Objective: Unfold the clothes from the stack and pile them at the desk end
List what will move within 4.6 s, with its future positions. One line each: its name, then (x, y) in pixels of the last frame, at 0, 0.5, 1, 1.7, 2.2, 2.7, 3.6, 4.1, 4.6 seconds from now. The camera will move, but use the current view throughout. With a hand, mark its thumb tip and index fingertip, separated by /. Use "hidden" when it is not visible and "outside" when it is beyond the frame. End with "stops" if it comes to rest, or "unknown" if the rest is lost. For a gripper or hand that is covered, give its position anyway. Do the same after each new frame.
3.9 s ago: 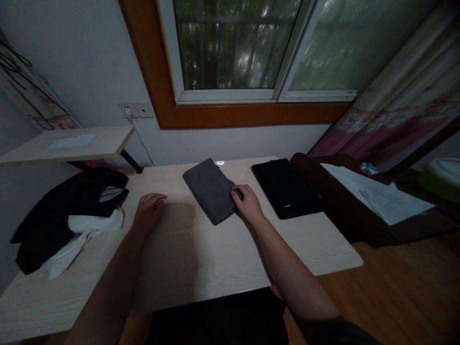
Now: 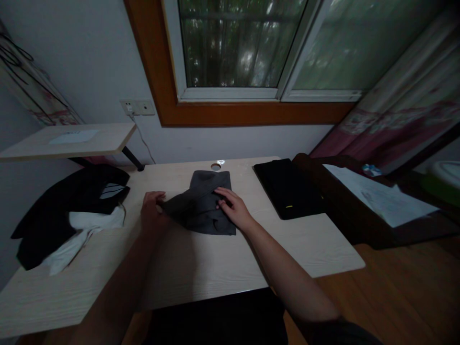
gray T-shirt: (205, 203) (206, 203) (197, 203) (200, 204) (198, 204) (191, 203) (201, 202) stops
left hand: (166, 205)/(165, 195) (180, 210)/(187, 199) (151, 198)/(151, 192) (180, 204)/(179, 189) (164, 197)/(167, 192) (144, 193)/(146, 191) (113, 198)/(117, 196) unknown
right hand: (220, 201)/(214, 192) (223, 198)/(222, 188) (222, 199)/(219, 195) (219, 202)/(217, 199) (217, 206)/(215, 201) (228, 198)/(226, 190) (281, 186)/(288, 180) (283, 187)/(297, 179) (283, 187)/(296, 176)

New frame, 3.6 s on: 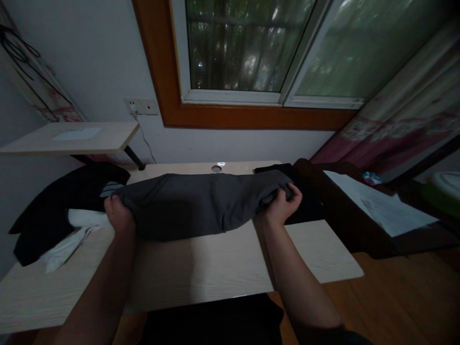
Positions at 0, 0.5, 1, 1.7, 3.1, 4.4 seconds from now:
gray T-shirt: (201, 204) (203, 205) (202, 205) (201, 206) (202, 207) (204, 214)
right hand: (281, 191)/(289, 185) (283, 191)/(298, 184) (284, 192)/(297, 181) (259, 195)/(254, 189) (229, 204)/(219, 201) (222, 210)/(213, 202)

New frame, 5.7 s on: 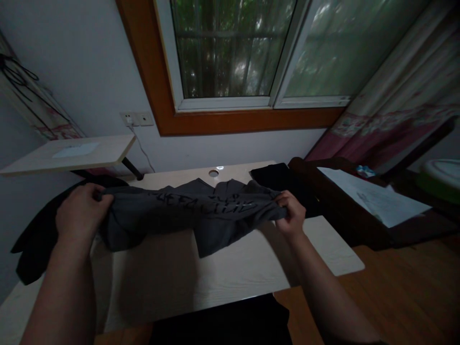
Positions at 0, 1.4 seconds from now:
gray T-shirt: (198, 211) (74, 217)
left hand: (112, 195)/(105, 190) (45, 187)/(28, 175)
right hand: (272, 209)/(280, 212) (244, 218)/(241, 224)

